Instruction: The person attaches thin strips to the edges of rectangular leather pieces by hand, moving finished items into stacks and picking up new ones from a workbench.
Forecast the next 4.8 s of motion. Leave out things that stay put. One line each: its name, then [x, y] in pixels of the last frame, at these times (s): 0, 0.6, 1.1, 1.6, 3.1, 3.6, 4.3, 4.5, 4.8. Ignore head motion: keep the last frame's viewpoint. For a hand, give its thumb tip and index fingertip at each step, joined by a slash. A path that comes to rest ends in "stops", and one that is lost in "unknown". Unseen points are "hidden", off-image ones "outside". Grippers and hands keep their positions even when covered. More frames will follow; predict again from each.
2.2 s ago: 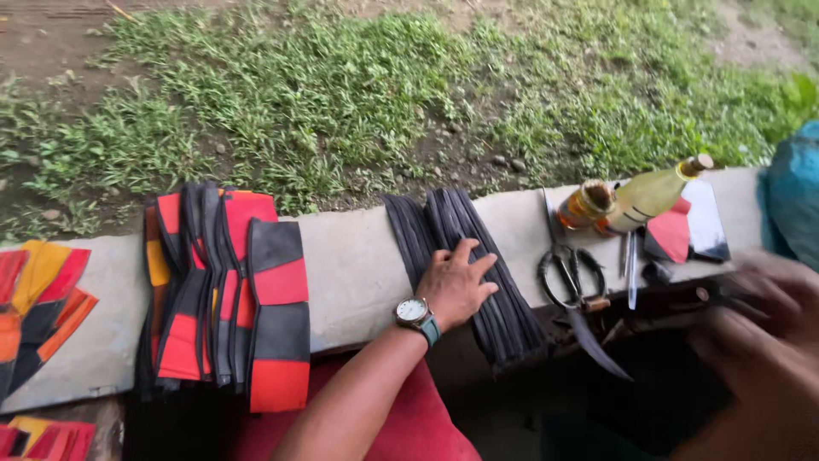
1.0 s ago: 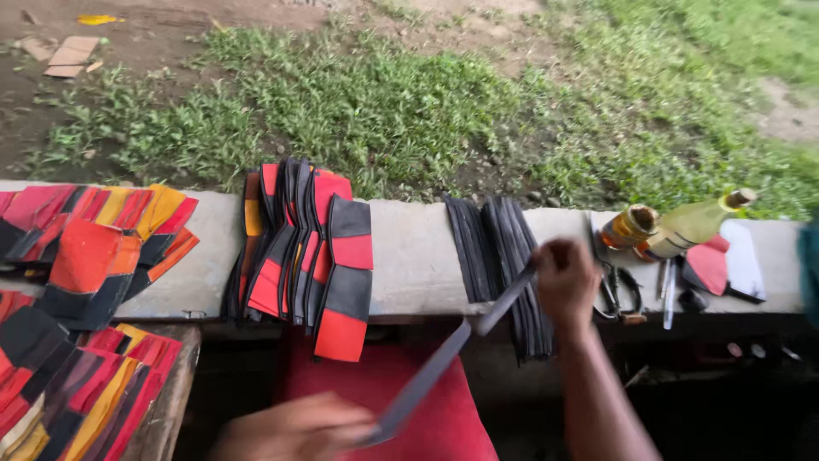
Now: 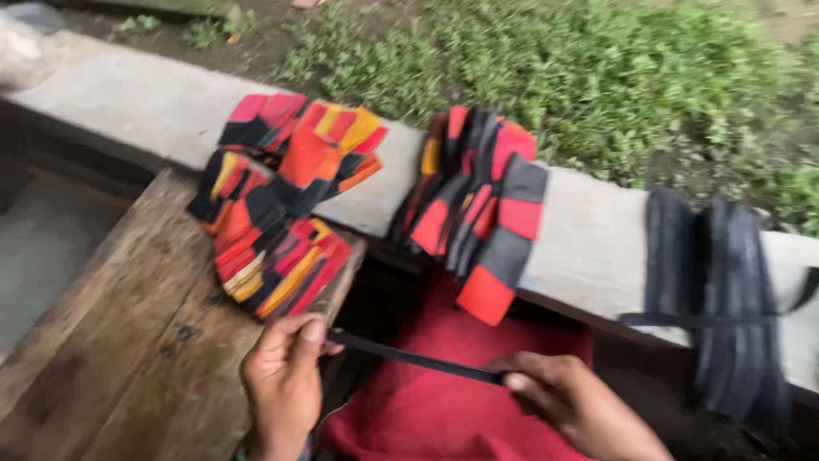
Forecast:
thin black zipper strip: [416, 360] [352, 341] [347, 337] [449, 331] [576, 304] [586, 331] [581, 315] [580, 324] [587, 343]
orange and black leather piece: [320, 182] [320, 182] [317, 169] [546, 319] [569, 375] [620, 384] [589, 382] [601, 375] [627, 371]
left hand: [322, 335]/[328, 329] [345, 368]/[346, 356] [343, 355]/[347, 346] [448, 330]/[450, 323] [577, 310]/[571, 316] [571, 351]/[588, 336] [576, 340]/[567, 343] [578, 337]/[576, 343] [575, 369]/[590, 354]
right hand: [501, 381]/[487, 372] [348, 267]/[342, 263] [336, 179]/[332, 171] [571, 302]/[576, 283] [573, 362]/[555, 334] [609, 370]/[582, 341] [579, 371]/[569, 347] [584, 379]/[568, 350] [610, 371]/[588, 346]

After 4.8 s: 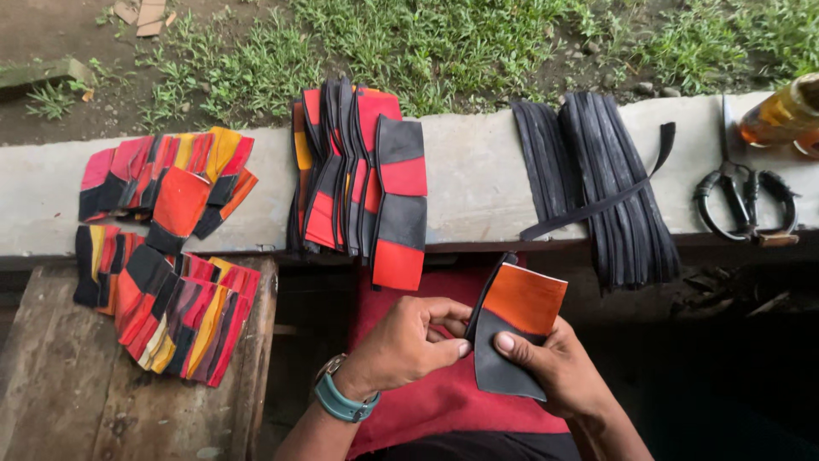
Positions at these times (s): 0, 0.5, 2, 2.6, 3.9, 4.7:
thin black zipper strip: [476, 314] [471, 336] hidden hidden [391, 301] [450, 305]
orange and black leather piece: [517, 330] [520, 321] [417, 337] [337, 308] [412, 254] [461, 246]
red-orange leather piece with black end: [177, 210] [177, 210] [177, 210] [177, 210] [500, 317] [474, 358]
left hand: [464, 345]/[480, 324] [459, 368]/[472, 348] [410, 286]/[406, 285] [298, 339]/[296, 342] [387, 288]/[395, 297] [445, 304]/[453, 303]
right hand: [502, 335]/[486, 314] [503, 326]/[497, 313] [426, 328]/[436, 278] [364, 254]/[366, 257] [511, 332]/[515, 312] [470, 321]/[485, 315]

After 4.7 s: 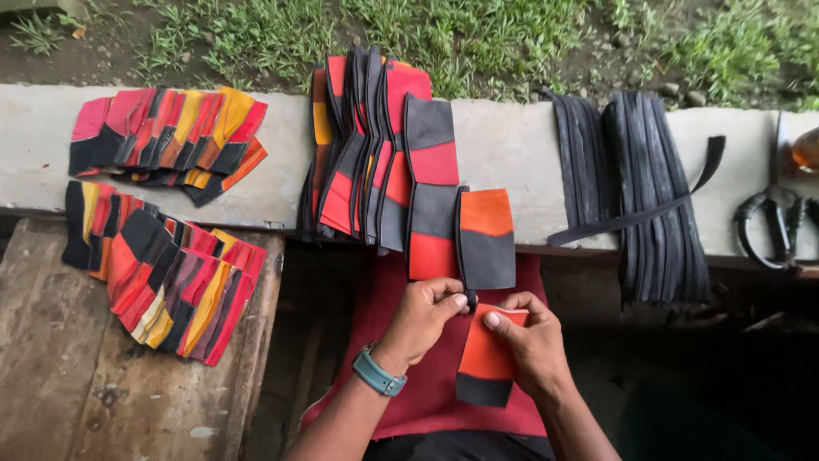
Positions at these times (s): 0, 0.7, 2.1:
thin black zipper strip: [470, 297] [456, 297] [451, 303]
left hand: [464, 297]/[472, 295] [454, 304]/[462, 305] [440, 314]/[450, 312]
right hand: [489, 316]/[504, 310] [475, 308]/[506, 301] [473, 327]/[459, 313]

